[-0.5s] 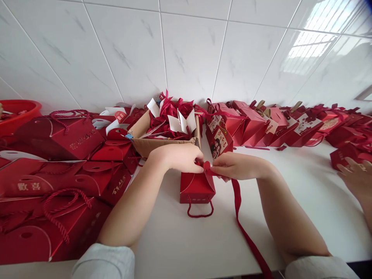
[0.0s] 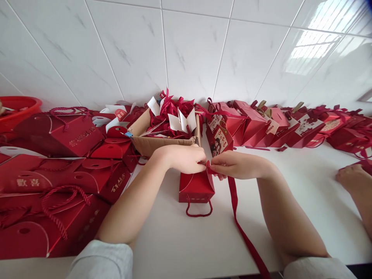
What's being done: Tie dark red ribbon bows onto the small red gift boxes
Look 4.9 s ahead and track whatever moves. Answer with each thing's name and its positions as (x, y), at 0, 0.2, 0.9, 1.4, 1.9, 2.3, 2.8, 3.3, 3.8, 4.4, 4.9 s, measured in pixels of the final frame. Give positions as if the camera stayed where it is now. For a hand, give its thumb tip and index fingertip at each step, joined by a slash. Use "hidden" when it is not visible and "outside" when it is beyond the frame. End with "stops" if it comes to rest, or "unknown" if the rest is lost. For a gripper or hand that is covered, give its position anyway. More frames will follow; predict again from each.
small red gift box with cord handle: (196, 186) (196, 186) (195, 180) (201, 178) (204, 185) (198, 181) (198, 176) (196, 177) stops
dark red satin ribbon: (234, 194) (233, 194) (221, 186) (212, 160) (226, 164) (218, 161) (211, 167) (210, 169) (208, 171) stops
right hand: (211, 168)/(223, 177) (212, 171)/(219, 178) (204, 179)/(198, 158) (221, 174)/(200, 140) (237, 147)/(238, 161) (236, 146)/(240, 159) (204, 152)/(208, 159) (197, 154)/(202, 161) (198, 159)/(201, 164) stops

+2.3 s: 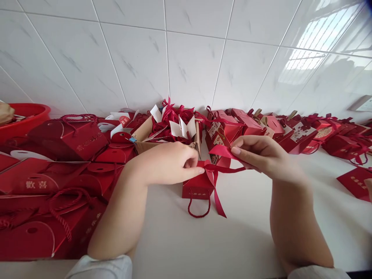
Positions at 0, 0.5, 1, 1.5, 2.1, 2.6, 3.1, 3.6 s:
dark red satin ribbon: (216, 165) (210, 172) (209, 173) (208, 176) (207, 176) (207, 176) (206, 176) (200, 174)
left hand: (204, 170)/(191, 174) (186, 174)/(175, 175) (185, 174)/(176, 177) (186, 174)/(176, 170) (187, 165)/(182, 168) (186, 167)/(182, 169) (185, 166)/(184, 168) (182, 154)/(181, 157)
right hand: (232, 151)/(236, 163) (203, 157)/(208, 164) (197, 159)/(202, 166) (198, 164)/(201, 169) (197, 164)/(201, 169) stops

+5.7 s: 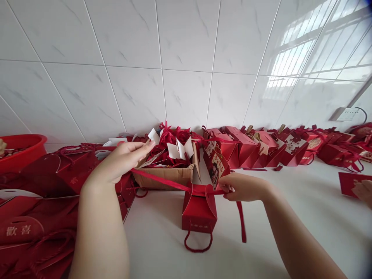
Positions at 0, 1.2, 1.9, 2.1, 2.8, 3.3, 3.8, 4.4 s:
left hand: (155, 141)/(137, 158) (140, 149)/(144, 129) (162, 132)/(155, 122) (166, 130)/(153, 128) (176, 135)/(174, 138) (186, 140)/(185, 123) (189, 143)/(188, 122) (198, 146)/(187, 119)
right hand: (231, 196)/(232, 193) (262, 155)/(265, 167) (256, 144)/(248, 150) (244, 151)/(237, 146) (228, 144)/(227, 139) (225, 146)/(223, 134) (224, 146)/(221, 129) (222, 144)/(224, 127)

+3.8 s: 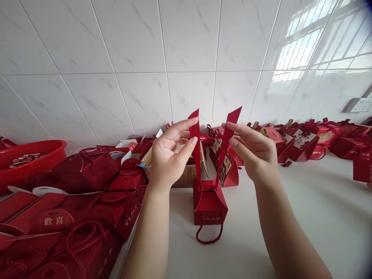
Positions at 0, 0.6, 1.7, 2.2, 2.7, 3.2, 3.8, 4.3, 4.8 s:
dark red satin ribbon: (208, 184) (210, 184) (213, 153) (213, 151) (215, 155) (212, 164) (210, 157) (210, 153) (208, 154)
left hand: (198, 139)/(196, 120) (207, 141)/(196, 117) (217, 146)/(210, 145) (216, 149)/(208, 149) (215, 158)/(216, 157) (212, 162)/(207, 169) (207, 159)/(213, 156) (211, 153)/(210, 145) (208, 155)/(212, 147)
right hand: (231, 140)/(228, 125) (229, 139)/(230, 122) (217, 145)/(217, 163) (217, 144)/(213, 154) (220, 150)/(215, 152) (222, 161)/(214, 167) (220, 154)/(210, 156) (221, 151)/(214, 151) (219, 151)/(213, 150)

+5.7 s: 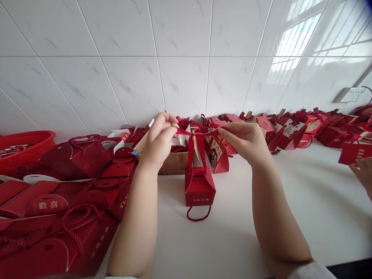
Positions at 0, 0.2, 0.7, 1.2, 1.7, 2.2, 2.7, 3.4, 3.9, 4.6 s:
small red gift box with cord handle: (199, 188) (199, 188) (199, 188) (200, 185) (200, 185) (200, 186) (199, 186) (199, 186) (203, 184) (212, 198)
dark red satin ribbon: (195, 136) (196, 138) (200, 165) (199, 169) (198, 171) (199, 173) (198, 175) (197, 175) (210, 179) (221, 194)
left hand: (178, 131)/(177, 125) (170, 128)/(167, 124) (152, 140)/(149, 136) unknown
right hand: (219, 132)/(217, 136) (223, 139)/(222, 144) (238, 154)/(236, 156) (247, 160)/(246, 164) (247, 168)/(245, 170) (245, 170)/(245, 173) (245, 170)/(246, 173) (245, 170)/(246, 172) (222, 178)/(219, 176) (225, 186)/(239, 197)

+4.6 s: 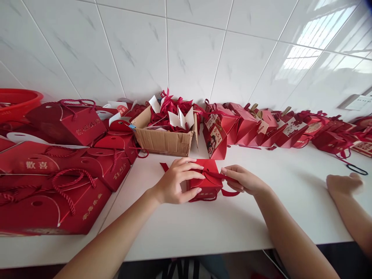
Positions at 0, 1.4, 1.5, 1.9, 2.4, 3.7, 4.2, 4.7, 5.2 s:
dark red satin ribbon: (214, 177) (215, 167) (215, 164) (206, 166) (205, 169) (214, 162) (211, 161) (209, 162) (207, 164)
left hand: (198, 189)/(203, 180) (221, 157)/(217, 161) (216, 152)/(211, 157) (197, 164)/(187, 170) (194, 163)/(188, 169) (218, 156)/(222, 159) (209, 166)/(206, 163) (209, 169)/(206, 167) (206, 168)/(203, 169)
right hand: (220, 170)/(231, 181) (215, 164)/(211, 165) (214, 164)/(212, 169) (214, 166)/(209, 168) (214, 164)/(212, 171) (208, 170)/(218, 179) (210, 165)/(211, 168) (210, 167)/(216, 164) (211, 167)/(206, 166)

